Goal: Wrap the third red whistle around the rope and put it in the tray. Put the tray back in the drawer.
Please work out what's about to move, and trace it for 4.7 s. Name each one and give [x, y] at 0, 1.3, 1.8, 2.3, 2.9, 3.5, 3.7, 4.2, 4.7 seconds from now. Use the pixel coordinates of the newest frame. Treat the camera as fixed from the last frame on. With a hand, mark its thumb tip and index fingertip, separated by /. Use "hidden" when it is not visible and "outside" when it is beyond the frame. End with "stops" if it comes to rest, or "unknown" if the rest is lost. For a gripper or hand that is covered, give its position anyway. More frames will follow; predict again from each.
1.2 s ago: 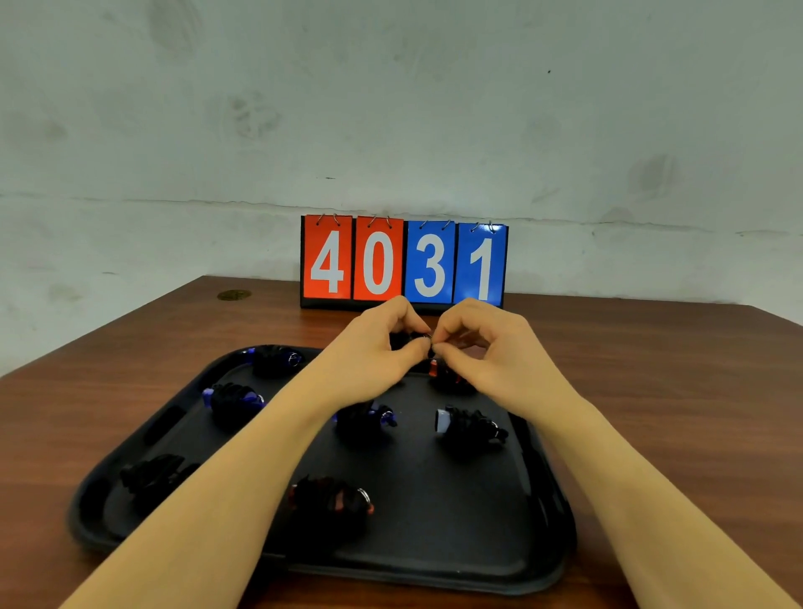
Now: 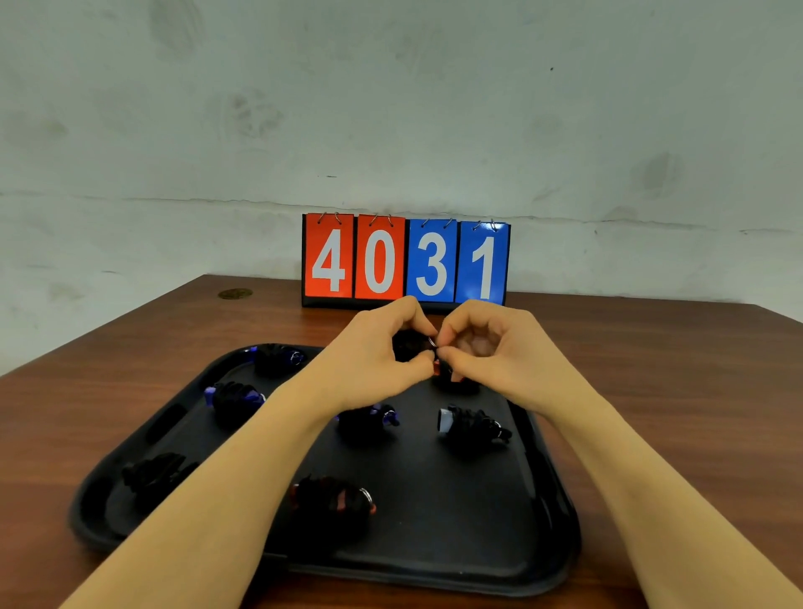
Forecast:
red whistle with black cord: [415, 344] [408, 328] [416, 323] [410, 309] [449, 529] outside outside hidden hidden
left hand: [438, 351]/[440, 336] [452, 342]/[420, 297] [437, 334]/[437, 306] [436, 320]/[437, 285] [455, 412]/[470, 359] [492, 527]/[498, 462] [497, 530]/[498, 453] [309, 411]/[302, 395] [214, 410]/[160, 416]
right hand: [438, 353]/[438, 346] [437, 328]/[429, 317] [445, 323]/[445, 316] [452, 308]/[447, 305] [482, 397]/[481, 396] [519, 522]/[515, 500] [513, 524]/[511, 501] [507, 446]/[548, 429] [479, 425]/[538, 415]

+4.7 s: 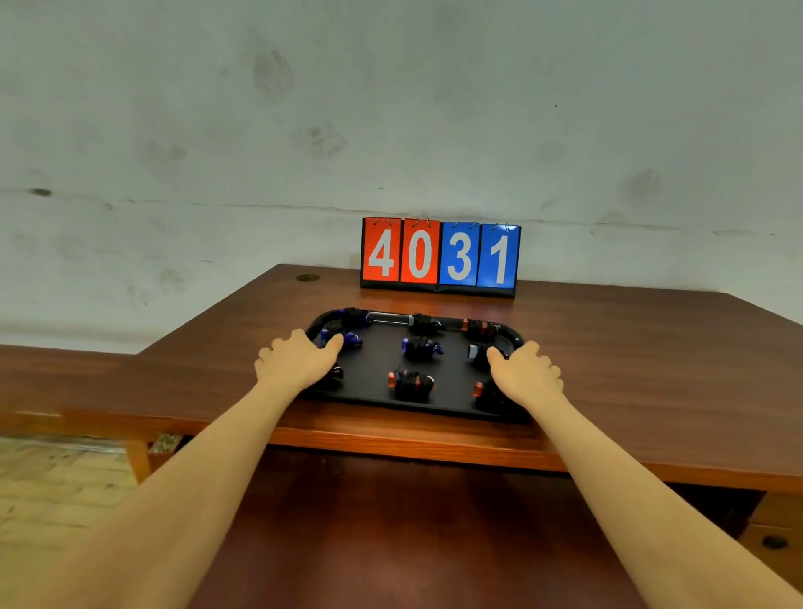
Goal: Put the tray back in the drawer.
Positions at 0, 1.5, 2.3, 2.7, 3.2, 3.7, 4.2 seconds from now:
black plastic tray: [408, 362] [369, 402] outside outside outside outside [398, 548]
wooden desk drawer: [401, 534] [401, 534] [401, 534] [401, 534] [401, 534] [401, 534] outside
left hand: [340, 335]/[301, 343] [254, 351]/[236, 331] [209, 560]/[174, 516] outside/[175, 576] [253, 596]/[209, 562] outside/[234, 568] outside
right hand: [493, 348]/[530, 348] [495, 374]/[553, 391] [602, 603]/outside outside outside/[594, 598] outside/[549, 606] outside

